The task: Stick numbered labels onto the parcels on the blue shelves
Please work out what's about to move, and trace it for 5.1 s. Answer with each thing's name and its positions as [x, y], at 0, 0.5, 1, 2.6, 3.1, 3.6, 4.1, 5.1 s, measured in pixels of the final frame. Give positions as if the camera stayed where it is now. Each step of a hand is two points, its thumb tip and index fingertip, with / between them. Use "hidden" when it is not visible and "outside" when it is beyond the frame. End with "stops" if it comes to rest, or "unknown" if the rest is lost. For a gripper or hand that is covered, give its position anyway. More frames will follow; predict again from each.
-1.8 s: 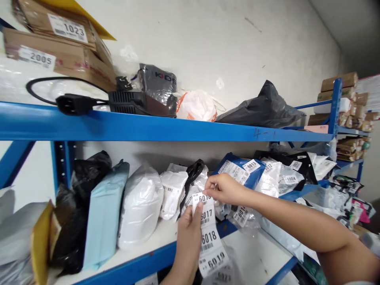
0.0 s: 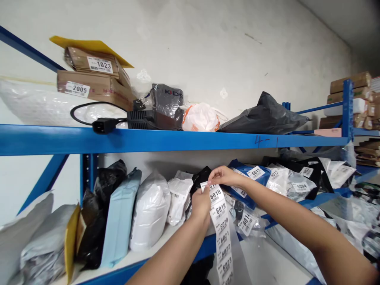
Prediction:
strip of numbered labels: [221, 234] [223, 227] [224, 234] [236, 239] [210, 263] [215, 262] [213, 259] [205, 223]
label 6018: [215, 196] [213, 194] [210, 191] [225, 200] hidden hidden hidden hidden
label 6019: [219, 211] [219, 209] [217, 198] [230, 217] hidden hidden hidden [201, 211]
label 6020: [222, 226] [226, 225] [222, 212] [237, 237] hidden hidden hidden [204, 227]
label 6021: [223, 240] [224, 234] [225, 228] [243, 257] [209, 264] hidden hidden hidden
label 6022: [225, 253] [226, 249] [227, 244] hidden hidden hidden hidden hidden
small crumpled white parcel: [178, 199] [178, 199] [178, 199] [178, 199] [181, 203] [177, 206] [173, 209] [171, 183]
left hand: [210, 185]/[211, 188] [209, 184]/[211, 186] [218, 189]/[217, 192] [217, 201]/[207, 209] [194, 186]/[192, 192] unknown
right hand: [209, 182]/[208, 182] [208, 184]/[206, 183] [206, 181]/[203, 182] [232, 221]/[227, 226] [193, 230]/[194, 218] [197, 229]/[198, 221] [198, 229]/[200, 225] [207, 210]/[202, 209]

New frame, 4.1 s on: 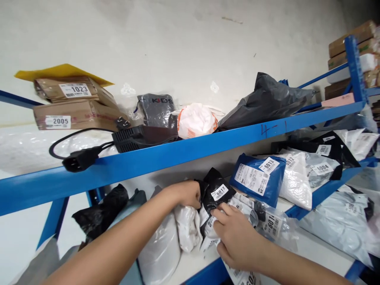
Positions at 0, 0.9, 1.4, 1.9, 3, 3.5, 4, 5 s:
strip of numbered labels: [245, 278] [226, 236] [224, 235] [230, 243] [229, 243] hidden hidden [234, 249]
label 6018: hidden hidden hidden [221, 209] [205, 203] [206, 200] [208, 199] [210, 195]
label 6019: hidden [219, 224] [220, 224] [225, 225] [215, 217] hidden hidden [217, 219]
label 6020: hidden [227, 242] [227, 243] [229, 243] [226, 234] hidden hidden [230, 234]
label 6022: hidden hidden hidden [236, 275] [251, 281] hidden hidden [244, 269]
small crumpled white parcel: [188, 226] [180, 198] [178, 200] [188, 220] stops
left hand: [199, 204]/[196, 206] [209, 229]/[202, 223] [189, 217]/[198, 219] [222, 240]/[200, 214] [218, 212]/[221, 213] unknown
right hand: [219, 245]/[221, 238] [225, 221]/[219, 220] [225, 223]/[214, 220] [226, 221]/[221, 224] [202, 202]/[206, 198] [205, 201]/[207, 196] [211, 201]/[206, 190] [226, 219]/[220, 214]

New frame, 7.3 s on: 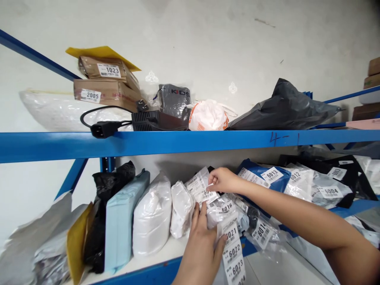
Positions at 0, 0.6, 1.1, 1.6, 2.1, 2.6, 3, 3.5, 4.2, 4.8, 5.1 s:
strip of numbered labels: [232, 249] [228, 257] [232, 263] [230, 256] [227, 258] [226, 258] [224, 264] [215, 266] [201, 270] [208, 266] [212, 261]
label 6019: [207, 193] [208, 192] [209, 192] [209, 193] [207, 194] [208, 192] [206, 194] [205, 189] [213, 190] stops
label 6022: [233, 251] [228, 254] [231, 255] [231, 254] [227, 257] [226, 258] [224, 259] hidden hidden hidden hidden
flat white parcel with shipping label: [200, 187] [198, 186] [203, 188] [202, 187] [200, 189] [201, 188] [200, 189] [200, 187] [210, 180] stops
left hand: [223, 234]/[219, 242] [218, 234]/[218, 230] [221, 233]/[219, 233] [218, 233]/[218, 234] [214, 235]/[218, 236] [210, 236]/[221, 228] [206, 241]/[222, 228] [202, 246]/[202, 245] [216, 191]/[210, 189] [218, 190]/[212, 190] [216, 189]/[210, 193]
right hand: [206, 191]/[210, 186] [207, 201]/[202, 188] [212, 186]/[208, 182] [212, 191]/[210, 187] [215, 189]/[214, 191] [211, 187]/[212, 187] [211, 187]/[210, 188] [210, 189]/[207, 183] [216, 189]/[217, 179] [217, 188]/[220, 181] [217, 190]/[220, 182]

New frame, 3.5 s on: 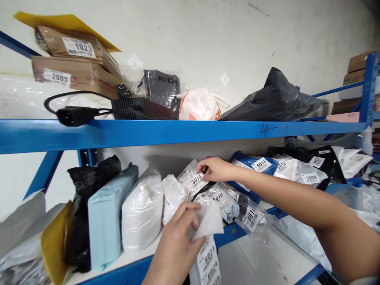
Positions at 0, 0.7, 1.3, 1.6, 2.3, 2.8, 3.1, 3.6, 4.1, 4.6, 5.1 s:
strip of numbered labels: [208, 252] [194, 257] [201, 253] [205, 248] [207, 250] [208, 255] [209, 256] [210, 259] [211, 265] [210, 275] outside
label 6019: [197, 180] [205, 182] [207, 181] [207, 182] [207, 184] [207, 186] [208, 187] [208, 187] [211, 189] [209, 190] [204, 190]
flat white parcel with shipping label: [192, 179] [203, 172] [206, 171] [206, 170] [205, 171] [205, 173] [206, 174] [206, 178] [205, 179] [201, 180] [198, 183]
left hand: [195, 234]/[194, 234] [208, 182]/[202, 181] [210, 181]/[204, 182] [208, 180]/[202, 184] [207, 183]/[205, 188] [204, 187]/[203, 189] [201, 188]/[201, 191] [196, 187]/[200, 193] [218, 194]/[204, 181] [214, 205]/[212, 195] [213, 208]/[209, 196]
right hand: [202, 180]/[199, 175] [208, 180]/[209, 171] [209, 179]/[212, 172] [209, 181]/[212, 173] [208, 184]/[213, 175] [210, 186]/[214, 177] [210, 186]/[214, 177] [210, 187]/[213, 177] [208, 176]/[208, 182] [207, 186]/[205, 183] [205, 184]/[193, 177]

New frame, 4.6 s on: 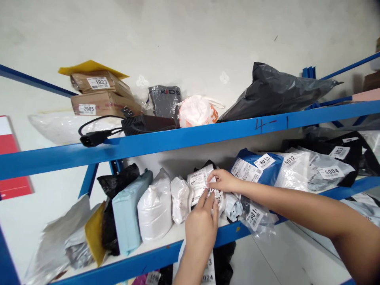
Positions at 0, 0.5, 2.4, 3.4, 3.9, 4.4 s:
strip of numbered labels: [210, 268] [210, 276] [209, 212] [209, 218] [209, 217] [210, 224]
label 6020: hidden hidden [184, 195] [197, 196] stops
label 6021: hidden hidden [196, 204] [204, 206] stops
label 6022: hidden hidden [209, 210] [211, 219] [211, 221] [212, 224]
flat white parcel with shipping label: [201, 181] [199, 183] [182, 185] stops
small crumpled white parcel: [180, 199] [180, 199] [170, 205] [164, 202] [164, 202] [159, 203]
left hand: [214, 204]/[214, 194] [212, 206]/[211, 196] [172, 194]/[177, 193] [172, 193]/[173, 195] [171, 194]/[171, 193] [173, 203]/[178, 193]
right hand: [210, 186]/[208, 183] [206, 185]/[195, 179] [181, 189]/[186, 194] [197, 191]/[207, 190] [198, 191]/[207, 193] [198, 191]/[207, 194]

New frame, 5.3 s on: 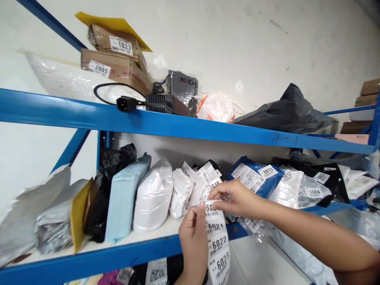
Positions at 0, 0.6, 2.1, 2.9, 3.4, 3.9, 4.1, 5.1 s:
strip of numbered labels: [217, 244] [224, 237] [189, 250] [197, 239] [190, 260] [152, 246] [150, 244] [100, 252]
label 6020: [212, 208] [206, 191] hidden hidden hidden hidden hidden hidden
label 6021: [215, 227] [212, 207] [180, 198] [190, 195] [188, 195] [187, 198] stops
label 6022: [218, 243] [221, 226] [189, 213] [193, 206] [196, 223] [156, 192] stops
left hand: [205, 205]/[205, 220] [204, 191]/[209, 195] [183, 199]/[184, 193] [187, 193]/[187, 204] [189, 222]/[195, 237] [144, 196]/[154, 199] [142, 193]/[151, 201] [90, 231]/[112, 221]
right hand: [212, 207]/[209, 203] [200, 178]/[203, 187] [186, 193]/[177, 197] [187, 190]/[185, 193] [188, 192]/[178, 182] [138, 195]/[145, 194] [143, 191]/[146, 191] [120, 179]/[89, 186]

